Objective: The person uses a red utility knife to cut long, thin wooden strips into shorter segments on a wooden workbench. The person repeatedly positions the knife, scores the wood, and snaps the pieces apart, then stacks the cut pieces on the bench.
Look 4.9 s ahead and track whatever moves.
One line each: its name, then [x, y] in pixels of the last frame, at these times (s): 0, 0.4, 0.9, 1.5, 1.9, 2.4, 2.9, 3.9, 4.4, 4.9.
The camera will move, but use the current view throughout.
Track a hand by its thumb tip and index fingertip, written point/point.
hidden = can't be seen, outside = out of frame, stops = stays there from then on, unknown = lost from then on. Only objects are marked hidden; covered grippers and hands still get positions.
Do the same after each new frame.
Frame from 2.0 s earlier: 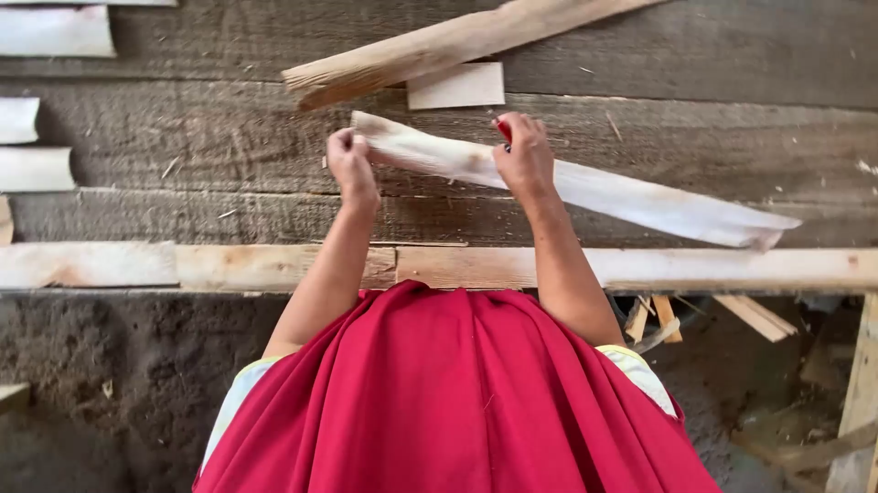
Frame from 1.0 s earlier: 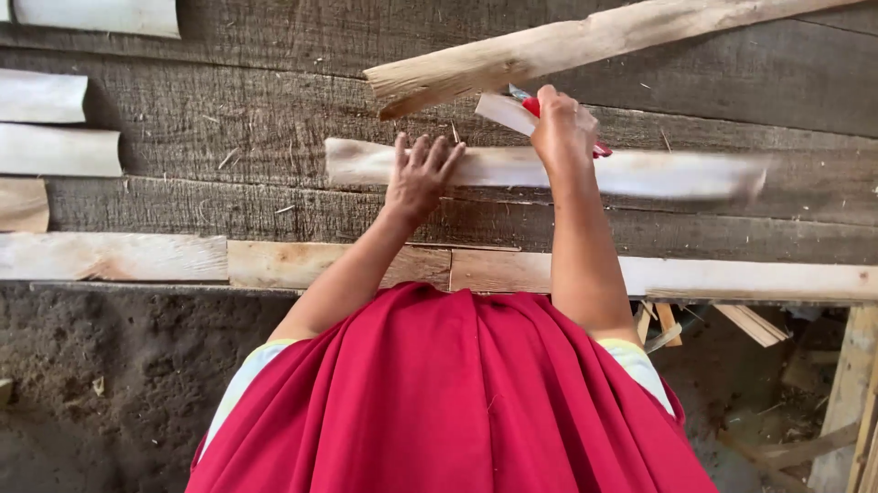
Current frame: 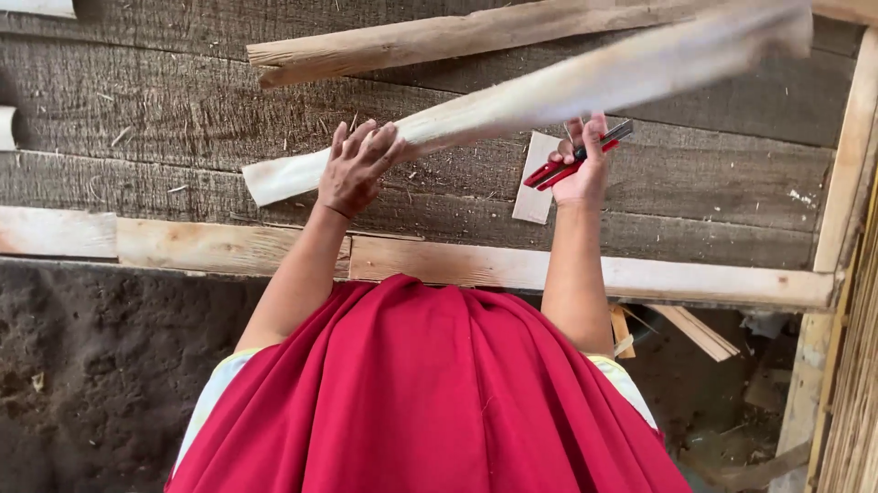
red utility knife: [576, 156] [524, 194] [543, 182] [566, 176] [553, 180] [538, 183] [524, 187] [599, 185] [474, 142] [481, 159]
small rectangular wooden template: [539, 178] [539, 178] [539, 178] [539, 178] [539, 178] [539, 178] [539, 178] [565, 176] [441, 116] [446, 110]
pale wooden strip: [528, 105] [446, 144] [439, 138] [438, 145] [507, 138] [512, 139] [458, 120] [435, 145] stops
left hand: [366, 166]/[405, 139] [329, 178]/[352, 126] [454, 149]/[450, 114] [435, 168]/[420, 131] [452, 154]/[451, 142] [471, 150]/[464, 137] [458, 130]/[459, 99] [426, 139]/[433, 129] [440, 155]/[436, 131] [448, 162]/[447, 133]
right hand: [590, 122]/[595, 115] [520, 170]/[525, 167] [526, 194]/[545, 181] [543, 188]/[566, 181] [511, 140]/[500, 147] [516, 140]/[529, 135] [521, 202]/[533, 185] [582, 209]/[589, 201] [455, 153]/[467, 142] [457, 163]/[471, 162]

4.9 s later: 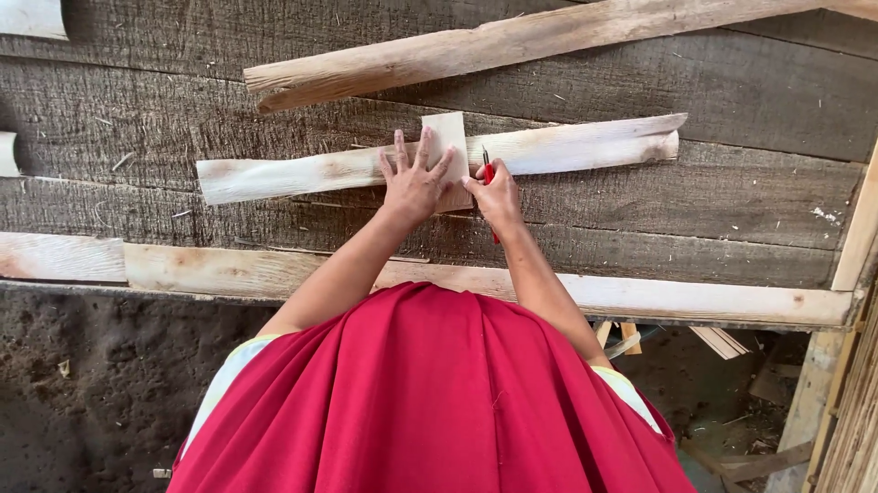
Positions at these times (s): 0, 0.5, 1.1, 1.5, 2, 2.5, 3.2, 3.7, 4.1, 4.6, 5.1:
red utility knife: [488, 178] [484, 174] [492, 183] [488, 177] [479, 153] [482, 180] [483, 220] [480, 178] [482, 186] [487, 217] [486, 179]
right hand: [463, 183]/[477, 180] [461, 184]/[476, 187] [467, 187]/[475, 189] [464, 195]/[478, 189] [479, 168]/[480, 160] [469, 156]/[464, 155] [478, 209]/[472, 208] [468, 157]/[469, 157] [472, 154]/[466, 154] [484, 173]/[470, 205] [482, 157]/[484, 154]

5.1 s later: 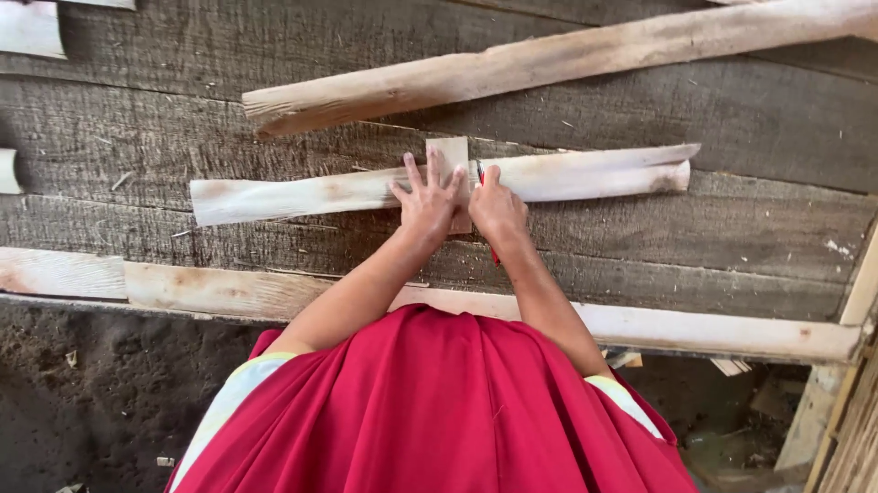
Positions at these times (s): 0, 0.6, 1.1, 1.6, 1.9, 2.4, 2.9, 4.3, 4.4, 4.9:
red utility knife: [487, 208] [482, 217] [484, 236] [493, 259] [481, 205] [481, 223] [483, 251] [472, 265] [463, 264] [502, 233]
small rectangular wooden template: [449, 183] [448, 183] [448, 184] [450, 184] [448, 184] [448, 183] [448, 185] [451, 208] [432, 221] [417, 216]
pale wooden strip: [444, 183] [442, 183] [443, 183] [444, 184] [444, 184] [441, 183] [444, 186] [582, 184] [582, 184] [591, 186]
whitish wooden strip segment with a flared end: hidden hidden hidden hidden hidden hidden hidden [349, 149] [373, 151] [372, 156]
left hand: [454, 209]/[461, 175] [442, 200]/[462, 173] [455, 209]/[458, 176] [462, 212]/[459, 176] [454, 207]/[460, 175] [445, 204]/[460, 175] [460, 209]/[458, 176] [402, 126]/[437, 89] [437, 134]/[476, 90] [492, 210]/[504, 172]
right hand: [484, 186]/[487, 182] [468, 185]/[465, 185] [480, 219]/[475, 206] [482, 234]/[489, 222] [476, 177]/[478, 176] [467, 200]/[470, 195] [477, 234]/[473, 231] [465, 253]/[469, 242] [452, 253]/[454, 250] [494, 226]/[503, 217]

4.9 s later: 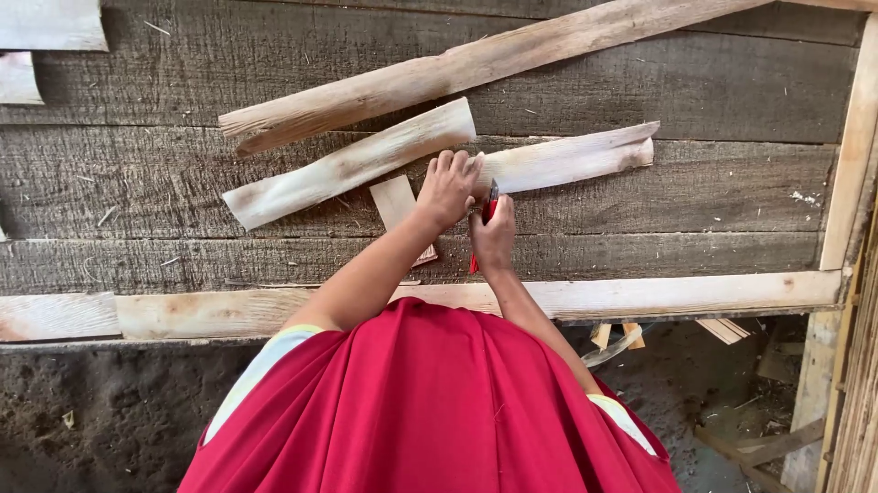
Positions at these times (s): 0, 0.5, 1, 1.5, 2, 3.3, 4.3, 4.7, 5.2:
red utility knife: [484, 222] [421, 225] [434, 236] [587, 219] [666, 224] [569, 235] [559, 236] [576, 230] [565, 212]
small rectangular wooden template: [401, 216] [405, 230] [409, 242] [564, 175] [657, 177] [529, 200] stops
pale wooden strip: [560, 162] [505, 155] [472, 170] [478, 223] [521, 214] [519, 206] stops
left hand: [472, 202]/[478, 164] [420, 171]/[426, 163] [397, 171]/[404, 158] [411, 193]/[411, 191] [464, 200]/[464, 174] [533, 231]/[536, 185] [534, 230]/[539, 182] [542, 228]/[542, 182] [530, 222]/[540, 184]
right hand: [475, 216]/[483, 207] [399, 253]/[425, 211] [428, 254]/[433, 248] [568, 209]/[586, 192] [654, 206]/[672, 198] [553, 225]/[564, 217] [545, 228]/[548, 225] [567, 213]/[568, 212] [557, 193]/[557, 196]

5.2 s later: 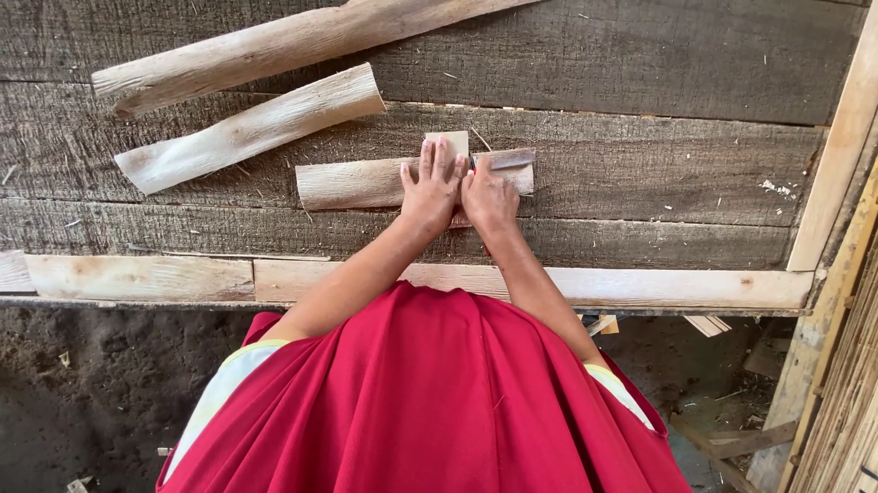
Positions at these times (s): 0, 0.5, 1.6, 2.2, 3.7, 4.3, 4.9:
red utility knife: [480, 194] [482, 213] [490, 231] [482, 202] [480, 200] [484, 252] [479, 195]
right hand: [470, 174]/[473, 177] [467, 185]/[468, 181] [483, 197]/[490, 198] [469, 174]/[470, 173] [464, 174]/[469, 172] [473, 228]/[476, 228] [462, 166]/[470, 166]

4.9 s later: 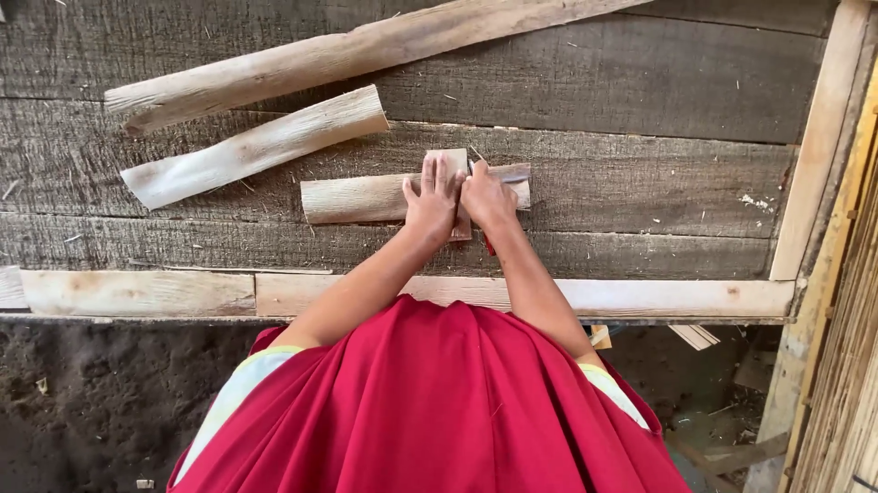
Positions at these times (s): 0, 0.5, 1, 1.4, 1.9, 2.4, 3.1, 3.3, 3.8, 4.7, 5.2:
red utility knife: [481, 208] [487, 236] [478, 254] [484, 235] [486, 205] [482, 234] [463, 213] [451, 193] [430, 198] [419, 204] [287, 204]
small rectangular wooden template: [449, 193] [449, 194] [450, 194] [451, 188] [535, 168] stops
pale wooden strip: [416, 194] [416, 196] [416, 194] [416, 195] [392, 198] [382, 164] [415, 192] [412, 189] [401, 201] [369, 192] [177, 184]
left hand: [456, 223]/[460, 176] [452, 213]/[461, 179] [458, 213]/[459, 180] [417, 202]/[408, 156] [419, 196]/[421, 183] [394, 178]/[380, 162] [406, 168]/[404, 151] [396, 163]/[394, 151] [393, 172]/[389, 162] [375, 197]/[366, 182] [190, 199]/[179, 187]
right hand: [466, 180]/[473, 181] [466, 213]/[471, 205] [450, 237]/[473, 225] [461, 226]/[483, 208] [472, 201]/[478, 184] [445, 227]/[459, 221] [425, 210]/[435, 202] [433, 201]/[440, 195] [417, 210]/[423, 204] [397, 227]/[407, 210] [276, 221]/[284, 205]

